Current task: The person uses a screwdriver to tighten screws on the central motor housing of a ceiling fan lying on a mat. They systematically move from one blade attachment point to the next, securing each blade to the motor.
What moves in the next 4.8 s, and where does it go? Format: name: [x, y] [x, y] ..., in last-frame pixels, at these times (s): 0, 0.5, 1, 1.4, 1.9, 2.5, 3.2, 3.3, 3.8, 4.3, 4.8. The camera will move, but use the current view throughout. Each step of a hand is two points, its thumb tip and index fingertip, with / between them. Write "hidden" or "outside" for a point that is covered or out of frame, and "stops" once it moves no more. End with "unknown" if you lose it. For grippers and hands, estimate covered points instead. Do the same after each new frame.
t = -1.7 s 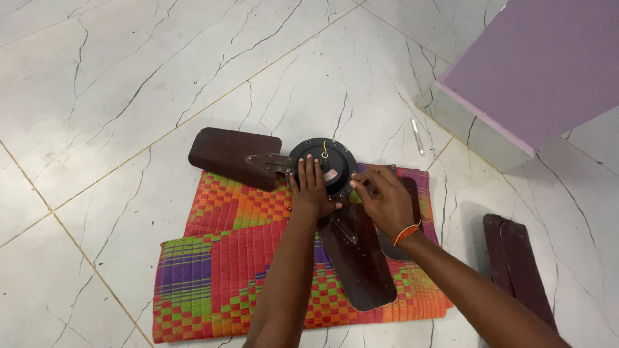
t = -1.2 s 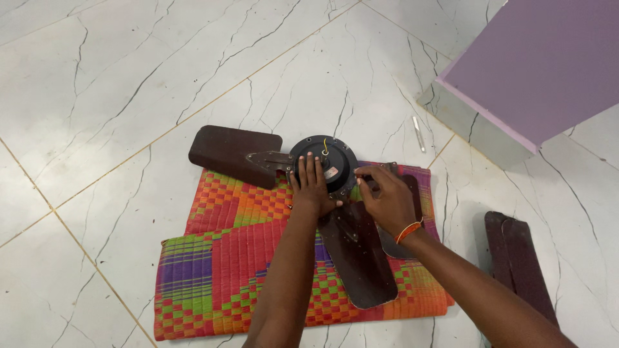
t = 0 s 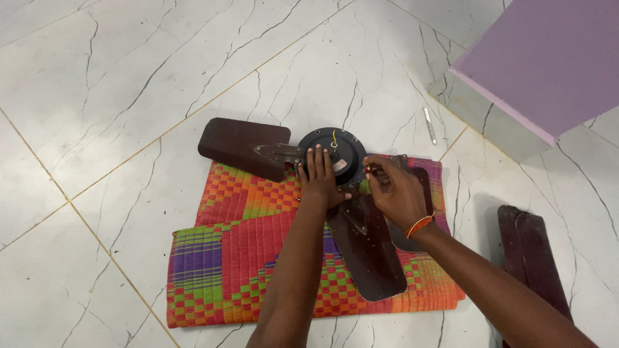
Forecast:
right hand: [367, 177]/[367, 162] [364, 176]/[363, 168] [366, 177]/[364, 169] [368, 175]/[365, 162] [370, 173]/[365, 161] [369, 172]/[360, 161] [373, 178]/[362, 168] [369, 178]/[361, 167] [377, 173]/[364, 161] [376, 180]/[375, 167] [381, 194]/[371, 177]

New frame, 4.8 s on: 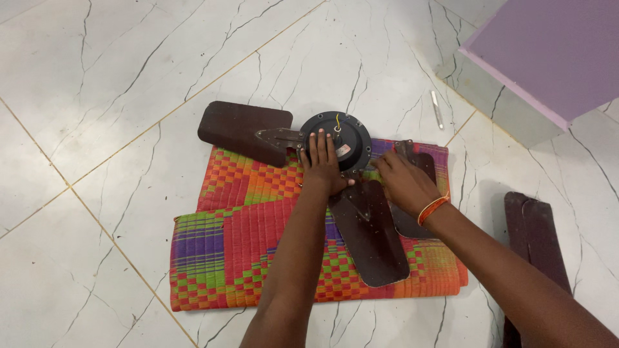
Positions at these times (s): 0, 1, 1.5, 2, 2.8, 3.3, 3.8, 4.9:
right hand: [385, 179]/[375, 162] [369, 175]/[372, 159] [362, 184]/[368, 169] [372, 184]/[365, 171] [365, 176]/[373, 171] [376, 178]/[366, 172] [367, 173]/[377, 174] [371, 179]/[359, 171]

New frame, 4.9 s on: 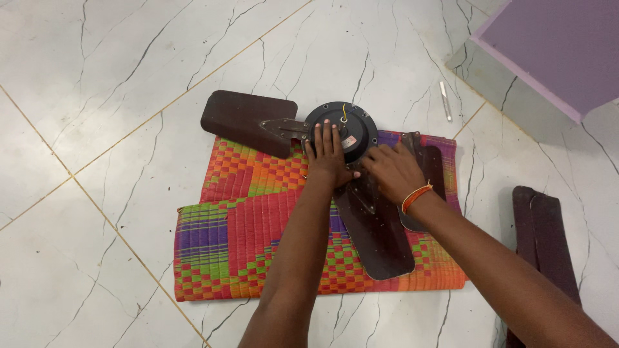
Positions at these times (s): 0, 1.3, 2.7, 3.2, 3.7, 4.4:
screwdriver with dark handle: hidden [369, 157] [387, 177] [390, 182] [396, 177] [391, 170]
right hand: [379, 173]/[366, 164] [360, 164]/[367, 165] [385, 183]/[387, 176] [393, 191]/[388, 178] [396, 183]/[389, 170] [389, 174]/[389, 167]

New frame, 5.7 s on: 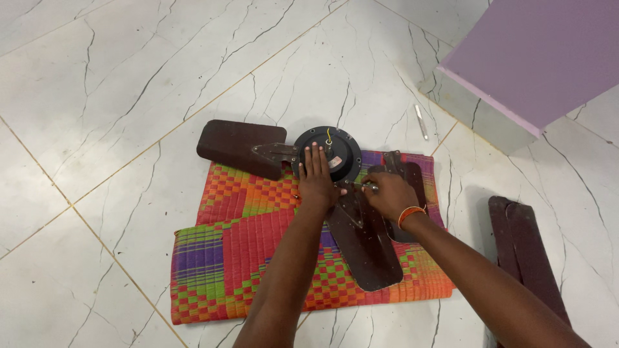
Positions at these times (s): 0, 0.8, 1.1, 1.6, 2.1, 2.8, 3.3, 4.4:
screwdriver with dark handle: [368, 187] [358, 182] hidden hidden hidden hidden [375, 209] [388, 220]
right hand: [364, 189]/[365, 184] [357, 186]/[360, 180] [359, 187]/[358, 175] [360, 187]/[356, 178] [354, 185]/[367, 183] [363, 188]/[361, 182] [372, 213]/[382, 206] [390, 225]/[391, 214]

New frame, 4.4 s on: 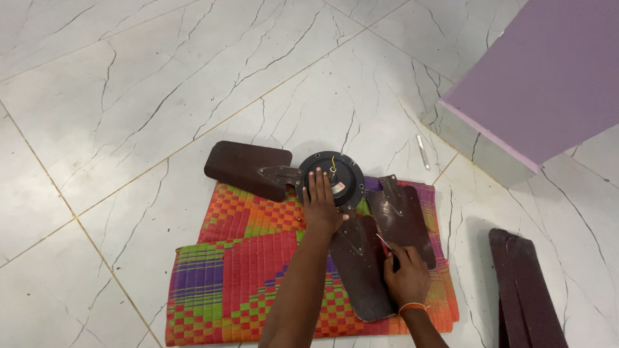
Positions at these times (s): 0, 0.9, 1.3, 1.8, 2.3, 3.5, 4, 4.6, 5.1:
left hand: [348, 216]/[322, 173] [350, 215]/[324, 173] [348, 214]/[325, 174] [349, 214]/[326, 173] [348, 217]/[325, 175] [344, 215]/[330, 181] [348, 216]/[354, 203] stops
right hand: [390, 255]/[391, 244] [392, 250]/[396, 241] [392, 250]/[396, 241] [392, 250]/[396, 241] [392, 252]/[395, 243] [392, 254]/[395, 246] [392, 253]/[395, 243] [381, 252]/[391, 232] [382, 249]/[390, 232]

